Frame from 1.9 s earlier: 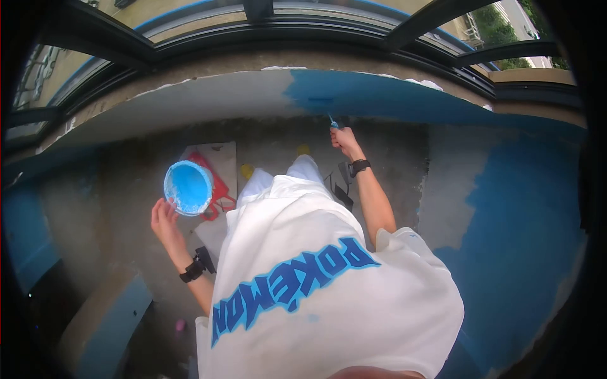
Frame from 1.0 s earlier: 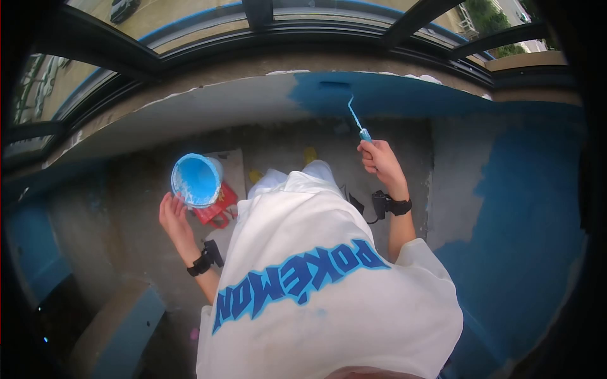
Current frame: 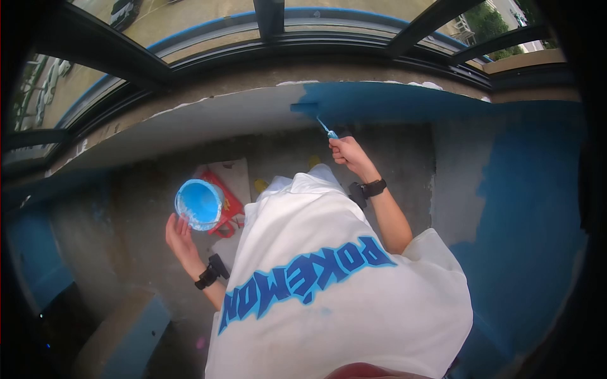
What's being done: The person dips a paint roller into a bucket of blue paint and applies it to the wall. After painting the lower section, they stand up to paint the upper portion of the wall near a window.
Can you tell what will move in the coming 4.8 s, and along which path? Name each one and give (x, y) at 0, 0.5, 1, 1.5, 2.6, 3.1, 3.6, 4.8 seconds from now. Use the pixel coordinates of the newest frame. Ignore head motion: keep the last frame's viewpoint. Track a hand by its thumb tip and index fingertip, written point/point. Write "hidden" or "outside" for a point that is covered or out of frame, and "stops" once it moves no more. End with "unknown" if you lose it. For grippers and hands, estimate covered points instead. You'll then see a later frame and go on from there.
small blue paint bucket: (199, 204) (199, 202) (202, 195) (201, 200) (197, 202) (199, 191) (207, 196) (196, 205)
blue paint roller: (322, 123) (338, 125) (330, 130) (338, 132) (342, 124) (326, 128) (339, 124) (316, 123)
left hand: (169, 220)/(173, 213) (169, 217)/(173, 209) (169, 209)/(175, 201) (170, 206)/(175, 197) (166, 216)/(172, 208) (163, 212)/(169, 201) (170, 210)/(176, 201) (167, 215)/(173, 207)
right hand: (330, 140)/(332, 148) (352, 147)/(354, 156) (340, 149)/(342, 159) (350, 157)/(350, 166) (353, 139)/(351, 146) (324, 136)/(324, 141) (345, 144)/(347, 155) (328, 135)/(330, 143)

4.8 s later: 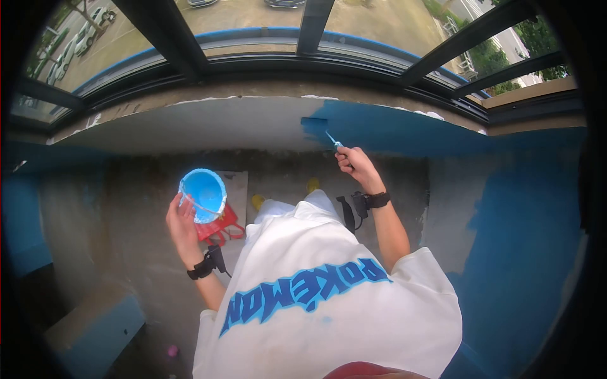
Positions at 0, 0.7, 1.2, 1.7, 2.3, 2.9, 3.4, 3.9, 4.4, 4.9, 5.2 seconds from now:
small blue paint bucket: (203, 195) (223, 177) (213, 190) (212, 186) (206, 189) (206, 188) (210, 185) (228, 173) (223, 175) stops
blue paint roller: (329, 135) (346, 136) (343, 138) (341, 137) (337, 137) (353, 132) (325, 139) (383, 137) (330, 144) (370, 136) (337, 145)
left hand: (173, 199)/(179, 193) (187, 182)/(195, 178) (181, 189)/(189, 184) (178, 192)/(185, 185) (175, 196)/(182, 189) (171, 198)/(179, 192) (173, 191)/(181, 185) (188, 172)/(198, 168) (179, 178)/(189, 171) stops
right hand: (339, 148)/(340, 155) (359, 167)/(358, 178) (354, 167)/(354, 177) (351, 160)/(350, 171) (349, 153)/(347, 163) (372, 147)/(368, 154) (335, 145)/(334, 151) (402, 164)/(395, 172) (340, 151)/(338, 158) (387, 162)/(380, 172) (344, 155)/(341, 163)

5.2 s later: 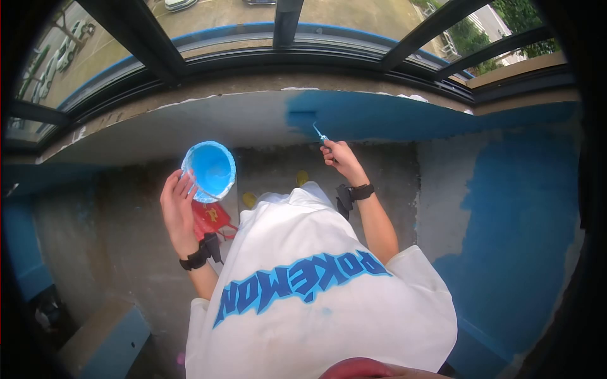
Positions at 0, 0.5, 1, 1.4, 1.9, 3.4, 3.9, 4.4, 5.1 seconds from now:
small blue paint bucket: (209, 171) (212, 169) (217, 168) (212, 174) (220, 164) (204, 183) (204, 179) (204, 176) (197, 177)
blue paint roller: (317, 131) (351, 123) (346, 130) (318, 125) (326, 127) (267, 125) (320, 133) (297, 128) (307, 125)
left hand: (170, 178)/(180, 170) (175, 172)/(184, 165) (178, 172)/(187, 164) (178, 174)/(187, 167) (182, 168)/(192, 162) (171, 189)/(179, 180) (173, 186)/(182, 180) (176, 179)/(184, 174) (173, 180)/(181, 174)
right hand: (324, 140)/(322, 148) (363, 148)/(355, 158) (358, 169)/(363, 174) (337, 162)/(344, 162) (344, 164)/(352, 164) (293, 145)/(298, 143) (332, 164)/(335, 171) (310, 137)/(308, 145) (329, 135)/(323, 142)

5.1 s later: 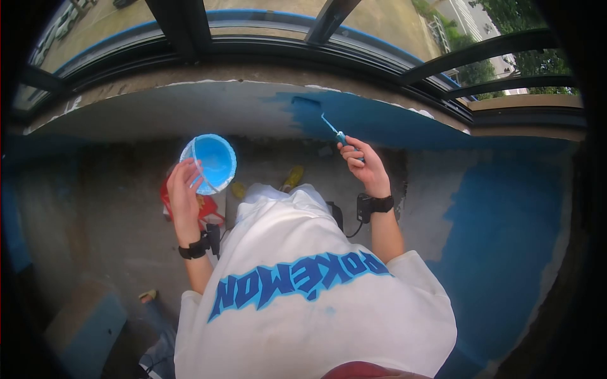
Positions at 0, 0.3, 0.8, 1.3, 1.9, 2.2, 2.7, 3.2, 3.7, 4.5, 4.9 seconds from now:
small blue paint bucket: (209, 164) (212, 164) (222, 158) (243, 138) (267, 140) (264, 134) (268, 144) (273, 158) (263, 155) (260, 158) (265, 149)
blue paint roller: (329, 125) (312, 123) (324, 128) (292, 159) (285, 141) (289, 133) (295, 143) (294, 155) (290, 157) (284, 159) (285, 150)
left hand: (183, 165)/(191, 159) (182, 165)/(190, 159) (203, 154)/(197, 144) (225, 136)/(218, 124) (251, 133)/(246, 118) (251, 126)/(240, 112) (255, 132)/(244, 114) (253, 137)/(242, 121) (243, 147)/(233, 132) (240, 144)/(226, 123) (244, 147)/(230, 123)
right hand: (350, 137)/(344, 143) (326, 129)/(322, 136) (343, 153)/(335, 164) (334, 187)/(341, 197) (304, 152)/(308, 143) (303, 159)/(305, 147) (303, 165)/(312, 153) (293, 155)/(307, 138) (289, 176)/(296, 157) stops

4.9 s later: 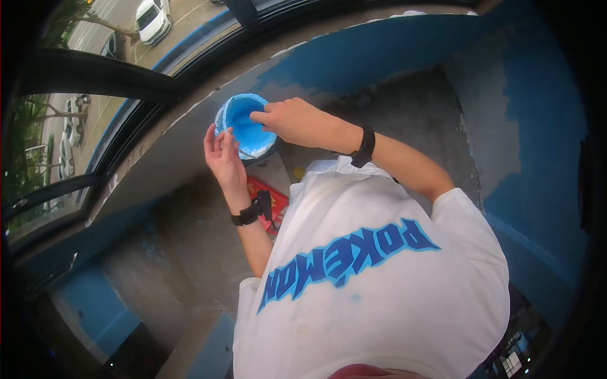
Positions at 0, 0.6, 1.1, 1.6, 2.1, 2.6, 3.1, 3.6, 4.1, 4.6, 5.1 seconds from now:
small blue paint bucket: (247, 127) (242, 127) (250, 134) (252, 131) (247, 134) (243, 137) (236, 165) (233, 187) (230, 189) (238, 183) (236, 186)
blue paint roller: (252, 120) (246, 119) (263, 123) (276, 130) (278, 127) (295, 103) (315, 79) (302, 81) (284, 91) (314, 84) (303, 77)
left hand: (228, 135)/(214, 126) (229, 132)/(213, 122) (234, 130)/(216, 119) (245, 130)/(230, 117) (230, 138)/(217, 129) (228, 138)/(218, 131) (223, 171)/(215, 166) (226, 192)/(220, 188) (223, 198)/(216, 194) (219, 198)/(213, 196) (214, 199)/(210, 197)
right hand: (263, 136)/(266, 118) (265, 119)/(276, 106) (268, 122)/(287, 115) (297, 128)/(304, 120) (316, 135)/(324, 130) (333, 123)/(341, 124) (339, 101)/(346, 113) (329, 99)/(334, 110) (312, 104)/(315, 111) (341, 99)/(349, 104) (328, 95)/(337, 97)

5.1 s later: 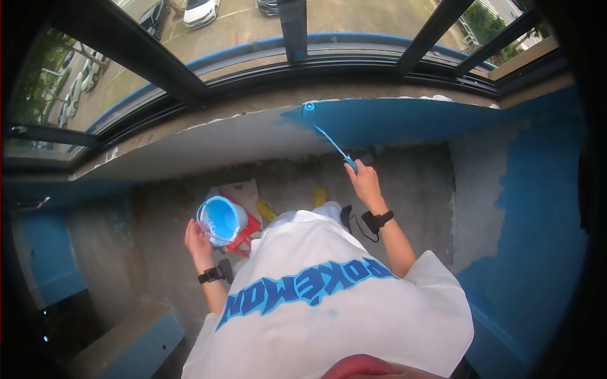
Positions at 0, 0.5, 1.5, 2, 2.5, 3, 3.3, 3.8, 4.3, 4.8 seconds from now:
small blue paint bucket: (221, 221) (192, 214) (190, 211) (187, 213) (196, 206) (202, 202) (194, 205) (197, 200) (194, 207) (188, 209)
blue paint roller: (329, 138) (275, 145) (264, 146) (289, 140) (317, 140) (334, 136) (320, 144) (313, 145) (300, 148) (290, 167)
left hand: (194, 223)/(192, 219) (174, 216)/(173, 212) (168, 215)/(167, 210) (164, 219)/(164, 215) (171, 203)/(172, 200) stops
right hand: (347, 166)/(356, 171) (295, 168)/(306, 172) (284, 164)/(299, 167) (311, 158)/(326, 164) (336, 174)/(346, 181) (349, 172)/(353, 167) (333, 170)/(338, 168) (328, 168)/(332, 168) (317, 165)/(322, 162) (309, 187)/(304, 192)

